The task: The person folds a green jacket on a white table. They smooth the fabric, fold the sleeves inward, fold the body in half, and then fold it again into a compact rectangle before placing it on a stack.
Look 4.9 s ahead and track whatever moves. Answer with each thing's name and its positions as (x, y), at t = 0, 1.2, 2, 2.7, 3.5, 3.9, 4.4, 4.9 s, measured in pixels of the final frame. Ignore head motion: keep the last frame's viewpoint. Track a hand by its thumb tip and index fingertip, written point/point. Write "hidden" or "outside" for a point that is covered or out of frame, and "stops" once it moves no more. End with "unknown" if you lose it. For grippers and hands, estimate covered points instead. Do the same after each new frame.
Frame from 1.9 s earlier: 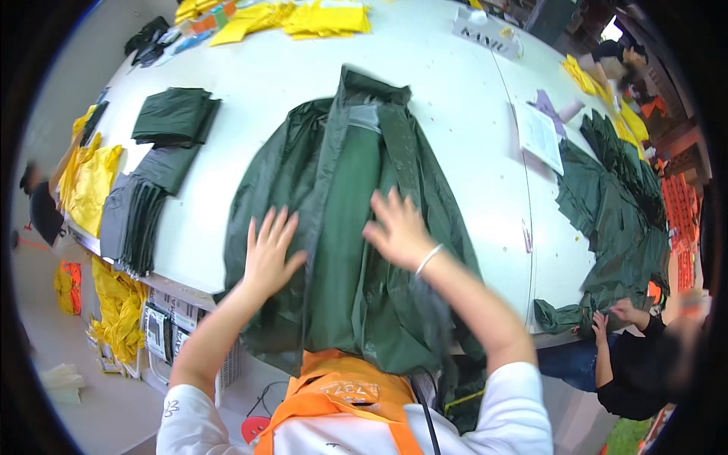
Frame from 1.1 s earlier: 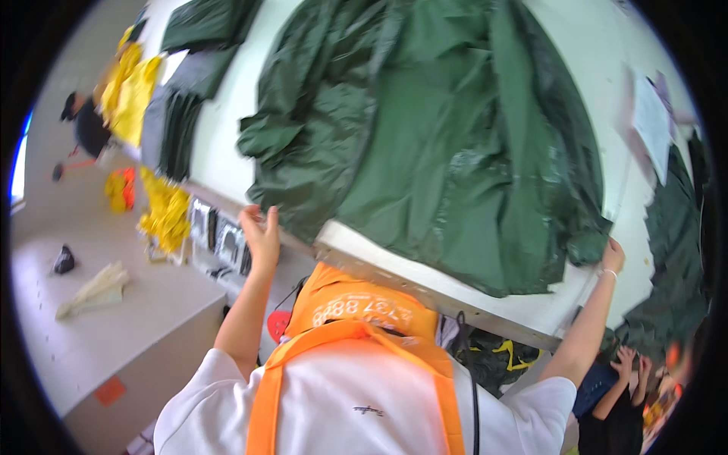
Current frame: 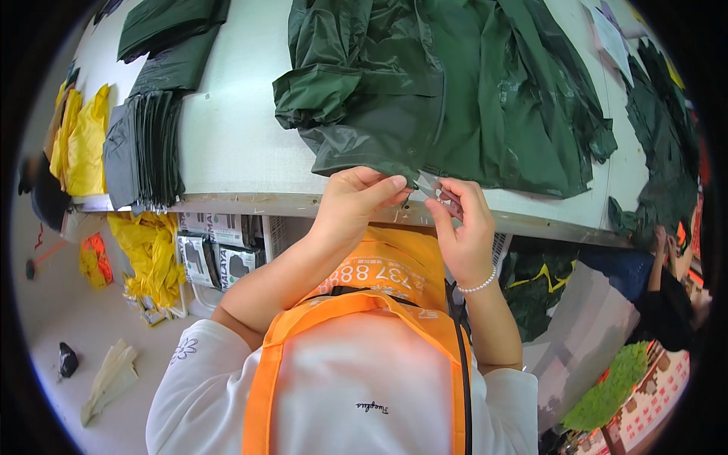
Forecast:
dark green rain jacket: (449, 85) (439, 81) (445, 58) (431, 58) (430, 63) (434, 61) (437, 55) (430, 50)
small pink thread snips: (439, 192) (449, 175) (444, 119) (450, 98) (420, 112) (433, 113) (388, 82) hidden
left hand: (399, 179)/(400, 181) (396, 174)/(400, 174) (307, 93)/(313, 66) (332, 126)/(343, 103) (302, 88)/(320, 69) (354, 150)/(322, 77) (344, 122)/(343, 84) (402, 127)/(393, 123)
right hand: (428, 203)/(443, 185) (432, 179)/(440, 173) (424, 115)/(413, 103) (396, 101)/(396, 97) (395, 119)/(392, 127) (410, 111)/(412, 117) (368, 106)/(364, 73) (424, 61)/(432, 63)

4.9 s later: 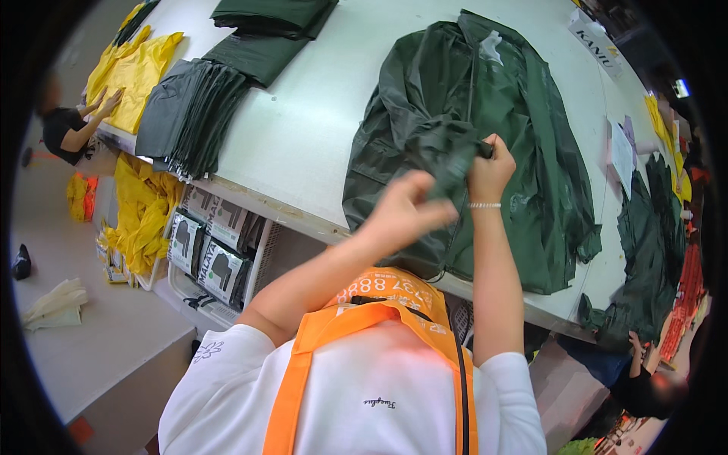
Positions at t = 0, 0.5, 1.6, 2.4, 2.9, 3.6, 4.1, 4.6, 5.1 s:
dark green rain jacket: (478, 142) (483, 151) (480, 159) (475, 162) (476, 162) (475, 160) (479, 159) (484, 169) (497, 180)
small pink thread snips: hidden hidden (451, 205) (444, 210) (480, 237) (430, 215) (439, 209) (457, 235) (565, 268)
left hand: (443, 194)/(436, 189) (401, 163)/(384, 159) (360, 184)/(348, 181) (386, 199)/(383, 192) (377, 204)/(380, 198) (391, 207)/(383, 199) (373, 182)/(361, 173) (299, 167)/(290, 167) (493, 252)/(507, 216)
right hand: (470, 149)/(476, 152) (489, 203)/(466, 185) (446, 224)/(455, 218) (417, 212)/(434, 215) (443, 224)/(463, 218) (417, 220)/(435, 208) (416, 200)/(431, 204) (451, 223)/(458, 229) (561, 268)/(566, 264)

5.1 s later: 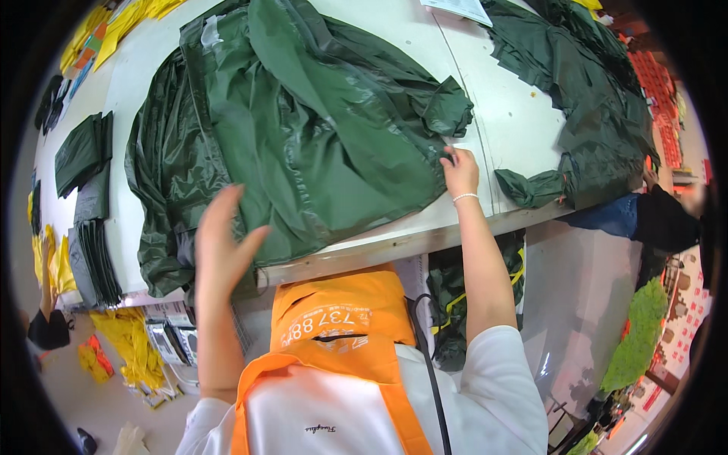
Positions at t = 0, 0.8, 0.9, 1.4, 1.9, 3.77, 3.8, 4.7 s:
dark green rain jacket: (284, 136) (318, 121) (318, 118) (314, 129) (315, 120) (317, 122) (313, 126) (304, 132)
small pink thread snips: (449, 156) (454, 140) (455, 137) (455, 157) (448, 163) (448, 139) (452, 141) (400, 197)
left hand: (258, 233)/(237, 192) (434, 165)/(430, 149) (430, 164)/(427, 148) (423, 172)/(423, 160) (409, 160)/(410, 152) (405, 123)/(402, 122) (396, 143)/(393, 142) (390, 153)/(386, 163)
right hand: (443, 160)/(447, 151) (441, 141)/(443, 140) (440, 137)/(441, 137) (441, 161)/(443, 159) (429, 171)/(439, 160) (432, 134)/(434, 138) (432, 140)/(434, 143) (406, 193)/(408, 186)

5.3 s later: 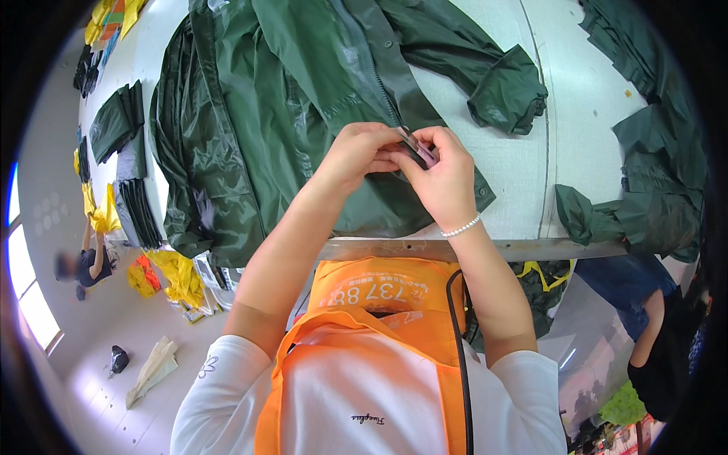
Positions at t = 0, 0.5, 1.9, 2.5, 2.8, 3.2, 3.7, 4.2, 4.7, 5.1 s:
dark green rain jacket: (293, 125) (293, 122) (294, 119) (287, 133) (272, 141) (251, 172) (223, 187) (213, 185) (209, 184) (241, 147)
small pink thread snips: (419, 148) (459, 138) (475, 181) (465, 204) (471, 228) (421, 270) (343, 275) (370, 264) (327, 268) (456, 187)
left hand: (400, 127)/(401, 140) (404, 123)/(404, 139) (386, 122)/(400, 130) (372, 151)/(386, 156) (381, 195)/(390, 183) (347, 222)/(352, 202) (311, 246)/(310, 232) (295, 240)/(300, 223) (301, 242)/(307, 229) (301, 231)/(301, 214)
right hand: (401, 152)/(415, 140) (438, 139)/(434, 141) (443, 186)/(450, 189) (435, 211)/(435, 202) (437, 228)/(430, 217) (395, 262)/(399, 249) (333, 269)/(331, 262) (349, 264)/(355, 259) (325, 276)/(334, 268) (427, 183)/(449, 170)

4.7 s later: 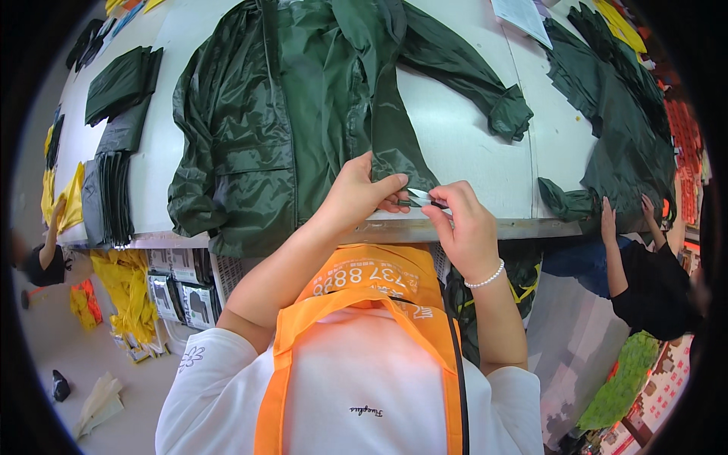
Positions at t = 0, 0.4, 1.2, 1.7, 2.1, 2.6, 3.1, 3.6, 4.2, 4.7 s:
dark green rain jacket: (309, 114) (307, 113) (322, 88) (316, 95) (339, 75) (341, 76) (329, 77) (327, 93) (335, 91) (335, 91)
small pink thread snips: (428, 200) (493, 162) (467, 167) (481, 120) (483, 101) (480, 120) (510, 155) (545, 205) (523, 246) (518, 204)
left hand: (405, 177)/(401, 173) (359, 199)/(352, 189) (421, 96)/(433, 100) (419, 146)/(408, 129) (453, 138)/(447, 125) (474, 113)/(462, 99) (454, 98)/(448, 85) (461, 137)/(453, 128) (486, 169)/(508, 157) (489, 184)/(498, 180)
right hand: (425, 209)/(436, 198) (475, 158)/(485, 152) (464, 162)/(466, 145) (467, 122)/(467, 112) (467, 101)/(467, 94) (467, 115)/(479, 117) (476, 132)/(480, 133) (514, 192)/(525, 198) (514, 222)/(525, 225) (514, 208)/(519, 204)

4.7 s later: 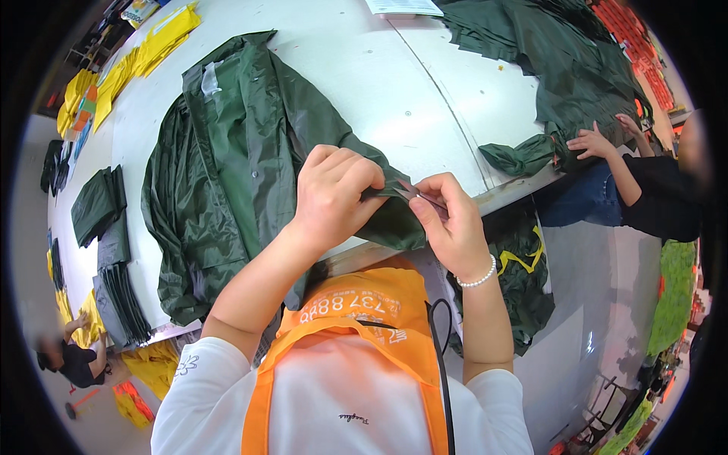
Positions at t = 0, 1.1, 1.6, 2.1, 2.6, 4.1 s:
dark green rain jacket: (237, 171) (237, 173) (237, 172) (243, 165) (243, 155) (189, 223)
small pink thread snips: (419, 196) (409, 209) (423, 192) (438, 198) (448, 123) hidden
left hand: (378, 192)/(371, 188) (375, 194)/(369, 194) (378, 196)/(369, 192) (384, 196)/(377, 192) (332, 219)/(317, 193) (77, 321)/(76, 313)
right hand: (413, 202)/(422, 195) (410, 201)/(409, 194) (423, 200)/(426, 195) (419, 201)/(426, 195) (444, 134)/(448, 125) (465, 118)/(453, 108)

